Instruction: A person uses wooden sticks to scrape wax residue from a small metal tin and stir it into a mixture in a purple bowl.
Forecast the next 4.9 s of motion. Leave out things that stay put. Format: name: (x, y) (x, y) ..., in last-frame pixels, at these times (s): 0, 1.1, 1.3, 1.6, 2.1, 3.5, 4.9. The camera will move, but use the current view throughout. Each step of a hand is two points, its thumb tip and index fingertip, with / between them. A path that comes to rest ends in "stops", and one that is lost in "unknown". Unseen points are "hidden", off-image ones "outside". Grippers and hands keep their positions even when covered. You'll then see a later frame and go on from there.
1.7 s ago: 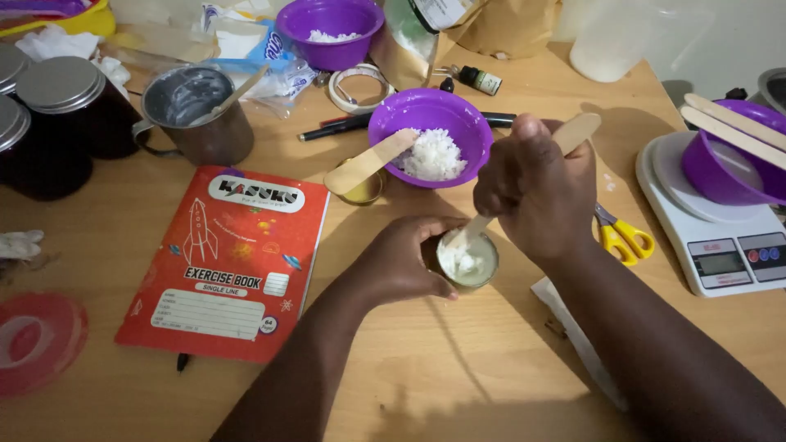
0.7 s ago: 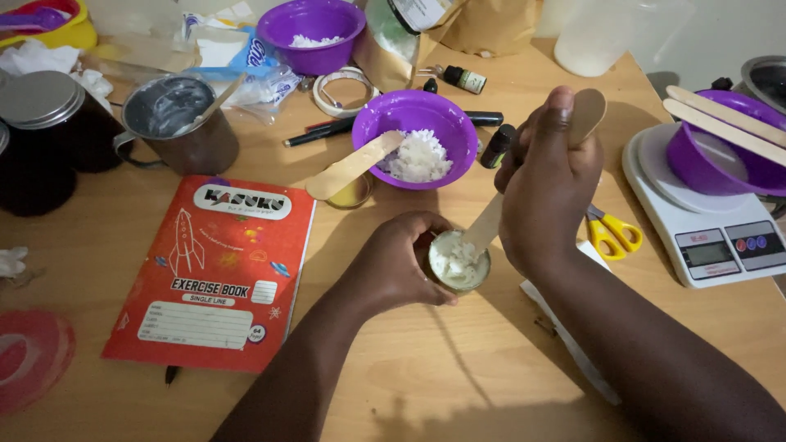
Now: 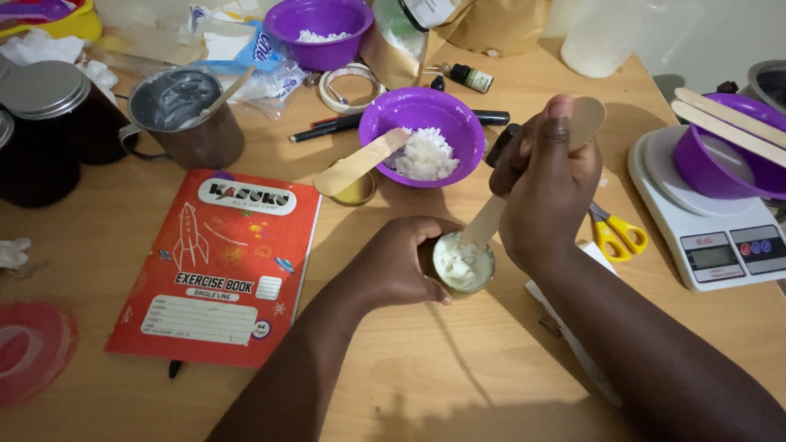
long flat wooden stick: (526, 182) (505, 194) (507, 188) (524, 183) (525, 179) (513, 186) (529, 181)
left hand: (447, 305)/(469, 239) (459, 318)/(471, 253) (450, 302)/(468, 221) (466, 322)/(464, 217) (466, 304)/(455, 227) (466, 316)/(469, 253) (471, 296)/(450, 238)
right hand: (564, 99)/(533, 152) (538, 133)/(511, 187) (538, 108)/(512, 169) (548, 102)/(514, 160) (552, 95)/(515, 143) (542, 111)/(509, 165) (558, 94)/(524, 154)

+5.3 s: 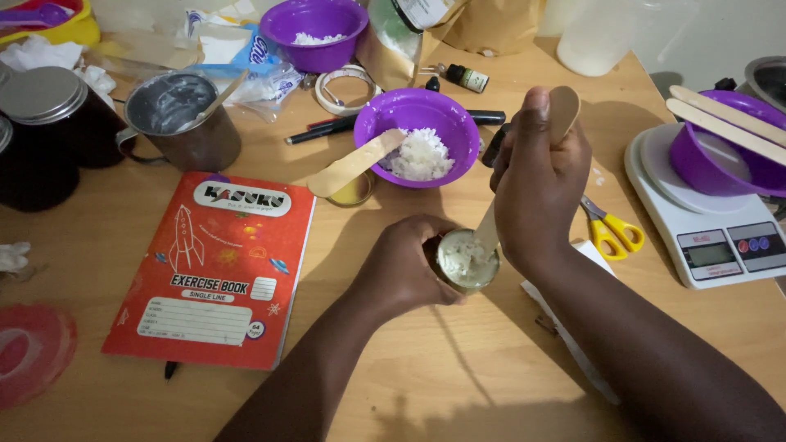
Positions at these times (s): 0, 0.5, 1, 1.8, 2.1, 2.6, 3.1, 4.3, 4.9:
long flat wooden stick: (518, 178) (500, 184) (513, 180) (504, 186) (504, 182) (497, 182) (506, 184) (500, 191) (501, 214)
left hand: (462, 298)/(469, 242) (462, 295)/(460, 233) (455, 293)/(453, 235) (467, 303)/(466, 234) (467, 305)/(464, 236) (446, 294)/(460, 206) (458, 293)/(458, 236) (469, 306)/(466, 237) (466, 298)/(466, 252)
right hand: (542, 90)/(515, 156) (526, 99)/(490, 153) (539, 98)/(503, 142) (531, 109)/(494, 149) (541, 107)/(501, 153) (524, 110)/(500, 164) (520, 103)/(492, 149) (534, 139)/(501, 191) (509, 214)/(501, 253)

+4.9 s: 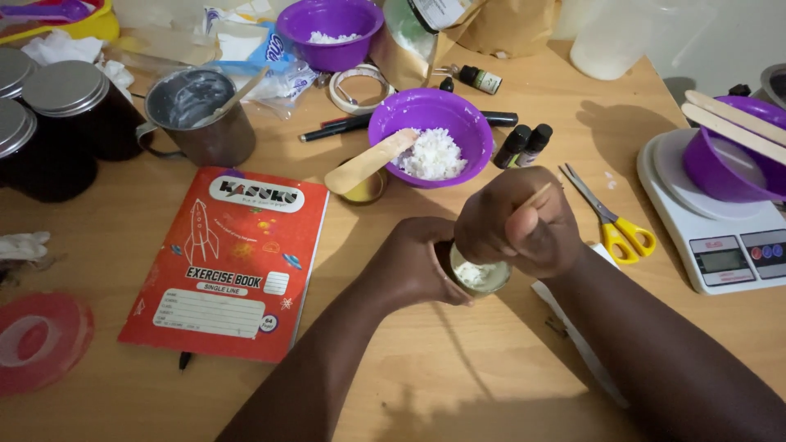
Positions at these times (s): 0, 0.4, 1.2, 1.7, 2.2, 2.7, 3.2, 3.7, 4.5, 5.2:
small round metal tin of wax: (478, 266) (474, 254) (438, 137) (439, 103) hidden hidden hidden hidden (449, 248) (452, 250)
long flat wooden stick: (516, 215) (536, 214) (582, 159) (554, 148) (559, 141) (559, 143) (579, 135) (557, 138) (530, 140) (509, 155)
left hand: (476, 299)/(475, 253) (475, 275)/(477, 233) (400, 157)/(439, 94) (375, 99)/(441, 75) (384, 104)/(459, 73) (420, 78)/(469, 76) (419, 79)/(469, 80) (374, 79)/(451, 49) (465, 297)/(435, 225) (351, 159)/(362, 161)
right hand: (525, 215)/(515, 254) (536, 205)/(525, 236) (622, 132)/(586, 162) (574, 140)/(548, 138) (576, 131)/(553, 135) (570, 130)/(551, 140) (601, 118)/(579, 137) (592, 117)/(562, 140) (566, 136)/(539, 135) (526, 163)/(508, 154)

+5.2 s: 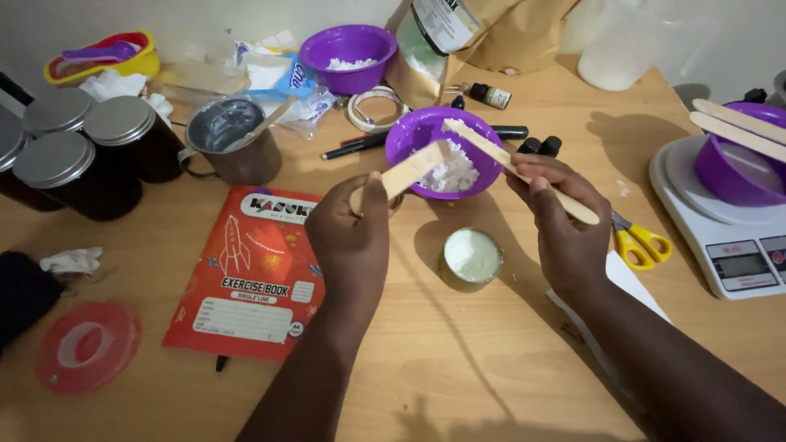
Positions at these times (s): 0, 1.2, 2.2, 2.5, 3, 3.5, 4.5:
long flat wooden stick: (519, 169) (538, 161) (540, 161) (547, 153) (490, 188) (526, 151) (550, 153)
left hand: (373, 177)/(382, 179) (368, 176)/(386, 182) (376, 180)/(387, 176) (372, 176)/(385, 178) (388, 214)/(410, 183) (408, 194)/(408, 185) (376, 178)/(386, 186)
right hand: (536, 177)/(519, 168) (587, 165)/(539, 162) (582, 168)/(567, 159) (589, 153)/(582, 145) (522, 209)/(496, 194) (559, 151)/(540, 144) (598, 151)/(575, 150)

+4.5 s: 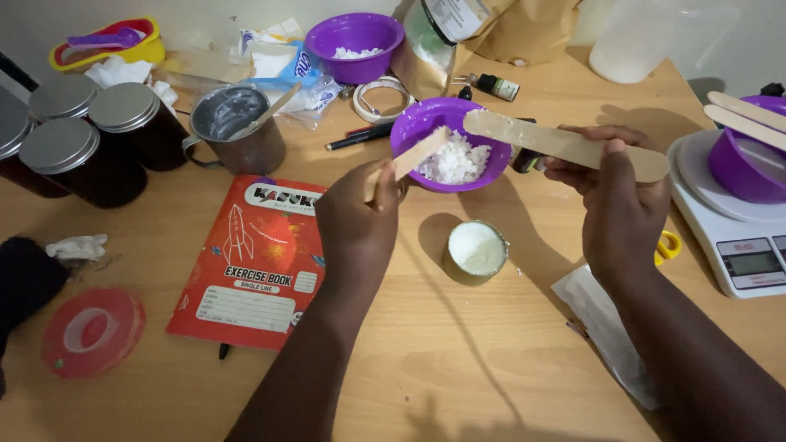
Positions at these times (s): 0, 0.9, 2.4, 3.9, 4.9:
long flat wooden stick: (562, 145) (591, 197) (532, 262) (558, 210) (571, 207)
left hand: (384, 168)/(394, 177) (471, 272)/(435, 209) (485, 287)/(470, 235) (483, 290)/(473, 232) (478, 283)/(461, 221)
right hand: (612, 143)/(589, 142) (691, 156)/(658, 135) (603, 342)/(564, 309) (675, 169)/(621, 193) (609, 193)/(567, 198)

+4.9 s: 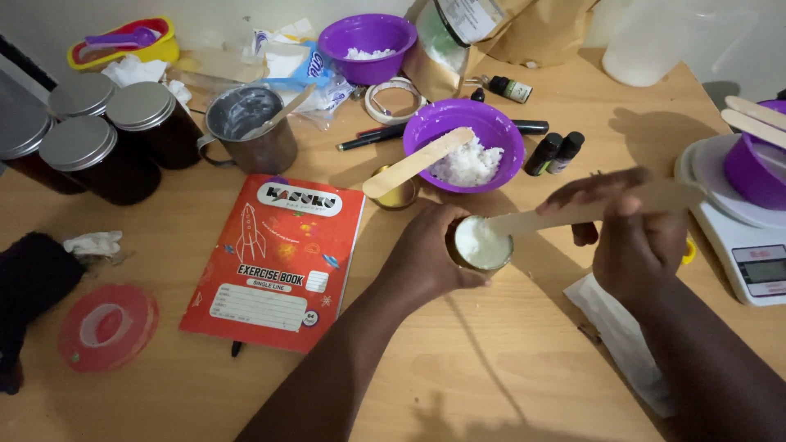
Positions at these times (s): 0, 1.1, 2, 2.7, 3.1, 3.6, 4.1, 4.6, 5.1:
long flat wooden stick: (587, 211) (567, 200) (555, 192) (588, 207) (572, 228) (572, 216) (565, 194) (546, 189) (572, 206)
left hand: (488, 285)/(472, 223) (480, 283)/(484, 226) (468, 280)/(487, 215) (483, 283)/(469, 209) (488, 275)/(475, 221) (482, 280)/(476, 224) (479, 288)/(468, 221) (479, 289)/(477, 219) (482, 298)/(461, 212)
right hand: (627, 198)/(583, 202) (594, 185)/(561, 191) (591, 165)/(557, 184) (623, 196)/(580, 201) (598, 235)/(580, 241) (591, 215)/(549, 214) (602, 178)/(553, 194) (578, 151)/(542, 177) (600, 188)/(560, 204)

